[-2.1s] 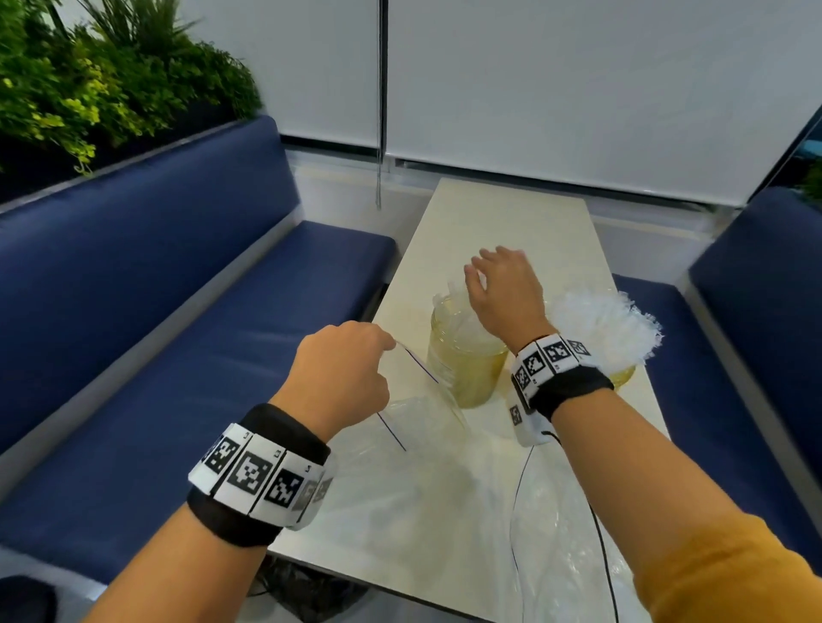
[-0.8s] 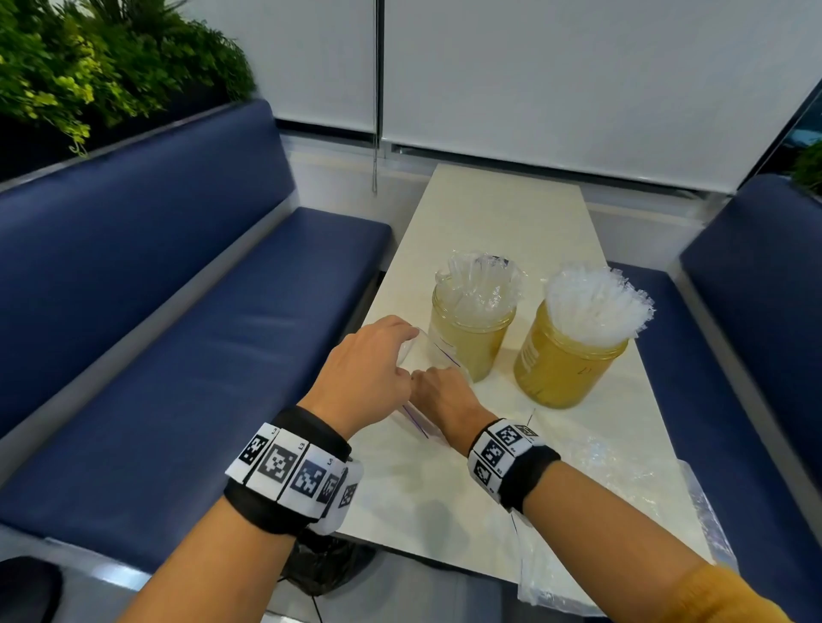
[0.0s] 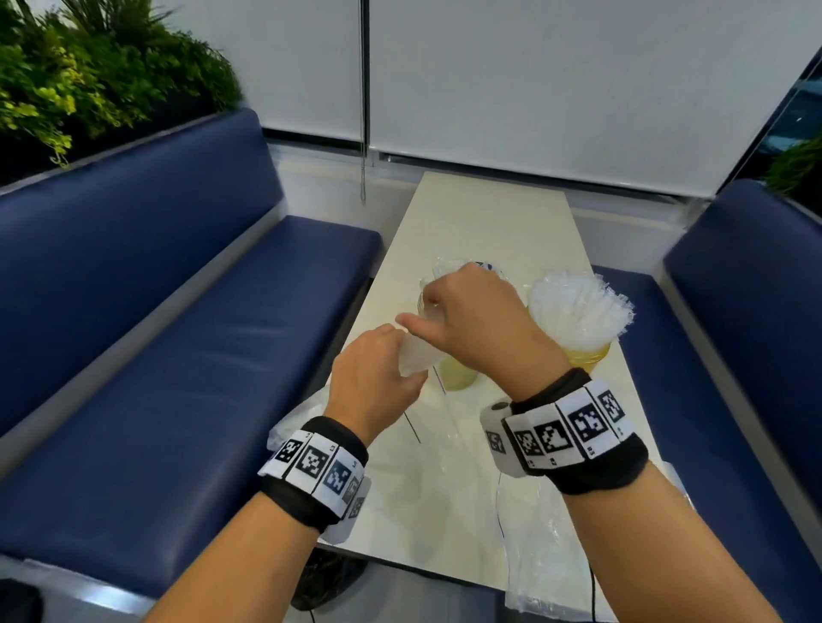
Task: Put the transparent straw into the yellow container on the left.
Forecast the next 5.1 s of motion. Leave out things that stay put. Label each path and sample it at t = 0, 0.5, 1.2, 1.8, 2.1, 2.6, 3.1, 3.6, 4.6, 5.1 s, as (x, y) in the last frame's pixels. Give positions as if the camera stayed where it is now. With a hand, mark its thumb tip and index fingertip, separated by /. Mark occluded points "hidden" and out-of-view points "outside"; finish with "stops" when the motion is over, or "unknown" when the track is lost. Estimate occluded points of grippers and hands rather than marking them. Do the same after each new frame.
clear zip bag with white label strip: (379, 417) (384, 421) (364, 399) (366, 394) (370, 391) (372, 382) (372, 382) (372, 382) (386, 406) (381, 417)
bunch of transparent straws: (419, 349) (411, 339) (502, 209) (464, 293) (465, 291) (456, 304) hidden hidden hidden hidden
single transparent straw: hidden hidden hidden (471, 350) (471, 350) (471, 350) (466, 357) (446, 336) hidden hidden
left hand: (429, 360)/(410, 349) (425, 346)/(409, 367) (399, 354)/(393, 324) (399, 352)/(398, 324) (415, 351)/(408, 328) (486, 350)/(446, 364) (476, 348)/(457, 369) (465, 343)/(449, 374) (405, 354)/(429, 330) (412, 380)/(439, 331)
right hand: (397, 305)/(431, 311) (396, 284)/(409, 293) (531, 91)/(544, 121) (456, 227)/(474, 233) (449, 256)/(469, 250) (445, 287)/(453, 289) (442, 271)/(451, 259) (452, 289)/(467, 273) (457, 282)/(466, 281) (413, 392)/(412, 385)

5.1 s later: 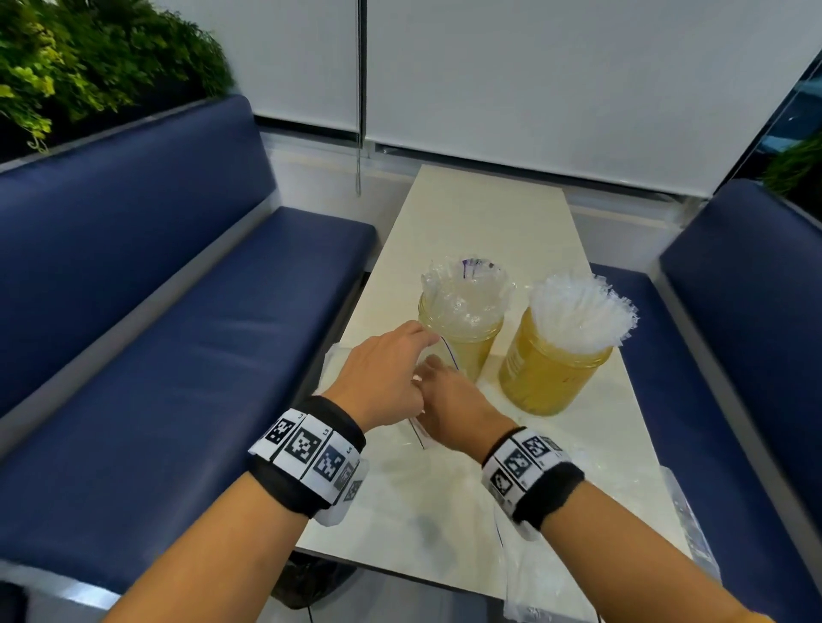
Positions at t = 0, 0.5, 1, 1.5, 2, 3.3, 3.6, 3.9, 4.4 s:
clear zip bag with white label strip: (379, 424) (373, 440) (364, 411) (380, 416) (368, 415) (369, 408) (371, 421) (362, 431) (363, 424)
bunch of transparent straws: hidden hidden (430, 365) (432, 338) (475, 245) (452, 302) hidden hidden hidden
left hand: (411, 386)/(440, 335) (408, 393)/(435, 339) (456, 392)/(436, 355) (437, 346)/(422, 369) (423, 367)/(410, 349) (378, 367)/(405, 313) (387, 380)/(417, 320) (394, 390)/(421, 329) (450, 435)/(431, 337)
right hand: (411, 397)/(410, 389) (430, 412)/(418, 397) (423, 331)/(456, 348) (435, 268)/(439, 255) (475, 176)/(479, 222) (443, 262)/(449, 281) (395, 392)/(394, 371) (407, 406)/(409, 388) (416, 361)/(440, 373)

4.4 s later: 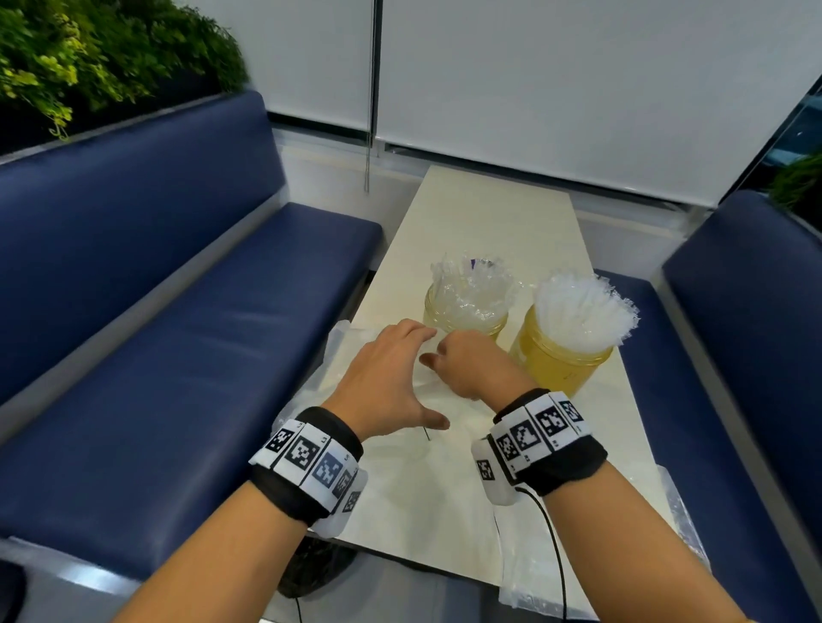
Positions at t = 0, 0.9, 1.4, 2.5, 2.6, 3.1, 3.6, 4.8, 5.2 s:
clear zip bag with white label strip: (370, 409) (378, 413) (375, 410) (371, 385) (374, 382) (381, 380) (386, 387) (375, 409) (370, 405)
bunch of transparent straws: hidden (417, 329) (413, 313) (473, 268) (476, 266) (456, 284) hidden hidden hidden
left hand: (453, 422)/(437, 328) (425, 340)/(410, 350) (431, 347)/(407, 340) (422, 337)/(416, 320) (422, 334)/(417, 317) (431, 330)/(426, 317) (396, 350)/(425, 311) (411, 376)/(433, 315) (451, 386)/(429, 343)
right hand: (422, 352)/(445, 364) (411, 286)/(441, 253) (401, 267)/(412, 273) (468, 234)/(484, 241) (472, 229)/(497, 197) (457, 258)/(454, 261) (452, 246)/(458, 262) (418, 392)/(422, 391) (416, 338)/(437, 337)

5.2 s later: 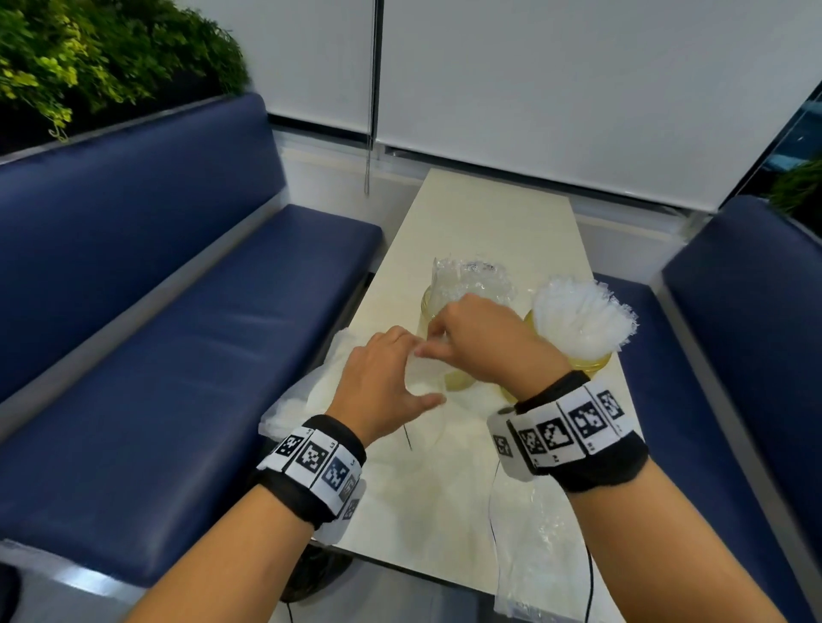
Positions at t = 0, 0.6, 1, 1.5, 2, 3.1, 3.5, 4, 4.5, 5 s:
clear zip bag with white label strip: (366, 411) (375, 419) (368, 416) (374, 407) (372, 399) (389, 412) (393, 435) (385, 426) (388, 418) (379, 406)
bunch of transparent straws: (417, 364) (416, 322) (471, 217) (467, 276) (450, 291) hidden hidden hidden hidden hidden
bunch of transparent straws: hidden hidden hidden hidden hidden hidden hidden (423, 346) (421, 306) (526, 174)
left hand: (447, 392)/(426, 348) (419, 331)/(405, 356) (422, 349)/(410, 351) (416, 343)/(413, 335) (397, 340)/(411, 323) (395, 386)/(437, 318) (438, 435)/(427, 349) (426, 370)/(413, 370) (431, 339)/(420, 344) (406, 367)/(393, 335)
right hand: (413, 344)/(433, 343) (402, 280)/(425, 264) (474, 156)/(472, 200) (453, 246)/(475, 267) (445, 236)/(441, 230) (399, 426)/(401, 410) (433, 412)/(428, 391) (399, 283)/(421, 280) (393, 297)/(420, 324) (511, 141)/(524, 170)

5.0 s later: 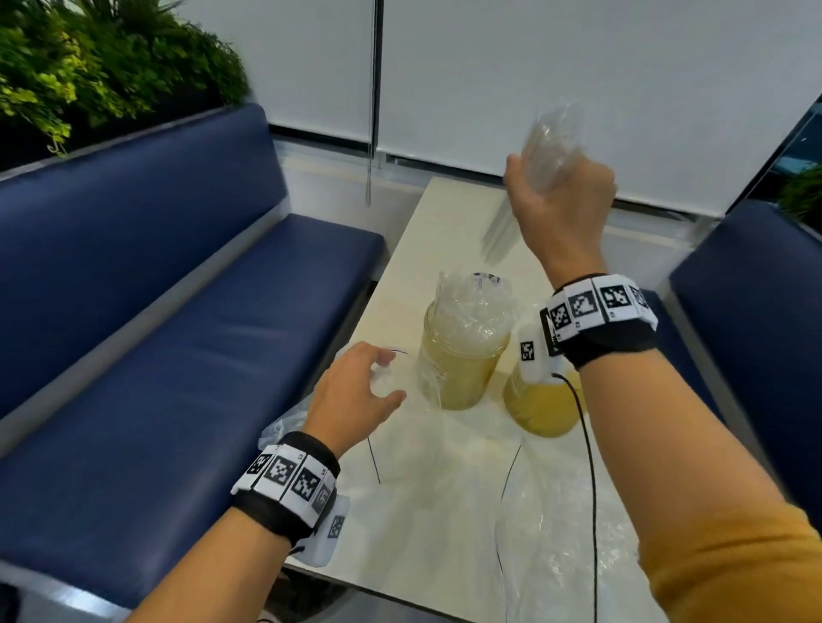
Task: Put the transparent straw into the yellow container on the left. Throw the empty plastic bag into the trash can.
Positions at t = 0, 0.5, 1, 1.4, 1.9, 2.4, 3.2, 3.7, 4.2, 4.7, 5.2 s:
clear zip bag with white label strip: (379, 430) (387, 418) (386, 417) (387, 416) (389, 403) (400, 404) (414, 422) (444, 431) (511, 459) (573, 459) (588, 538)
bunch of transparent straws: (529, 190) (481, 269) (475, 281) (471, 287) (461, 312) hidden hidden hidden hidden hidden hidden
left hand: (406, 389)/(393, 355) (407, 366)/(399, 339) (408, 364)/(402, 341) (397, 365)/(406, 336) (347, 378)/(409, 324) (374, 376)/(405, 319) (389, 378)/(421, 327) (427, 382)/(465, 321) (415, 347)/(380, 318) (481, 373)/(479, 377) (535, 494)/(510, 462)
right hand: (513, 156)/(528, 185) (472, 246)/(498, 269) (451, 252)/(475, 253) (459, 223)/(472, 255) (453, 245)/(455, 256) (466, 280)/(469, 281) (580, 304)/(589, 291) (519, 321)/(512, 376) (633, 367)/(594, 394) (715, 452)/(698, 455) (688, 548)/(702, 544)

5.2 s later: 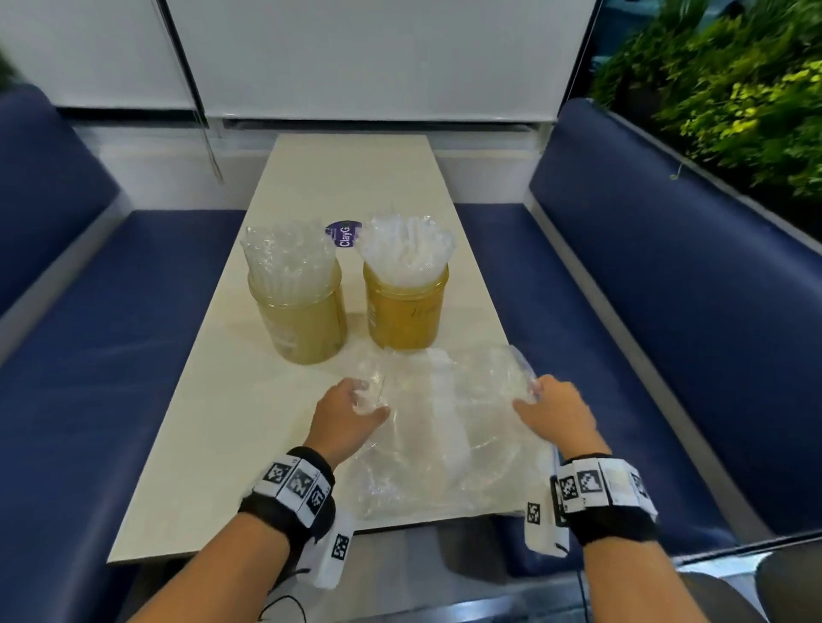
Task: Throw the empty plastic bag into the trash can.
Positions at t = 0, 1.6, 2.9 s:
clear zip bag with white label strip: (443, 424) (346, 410) hidden
crinkled clear zip bag: (443, 456) (308, 440) hidden
left hand: (388, 404)/(367, 385) (283, 398)/(283, 379) unknown
right hand: (520, 402)/(534, 395) (439, 363)/(414, 376) unknown

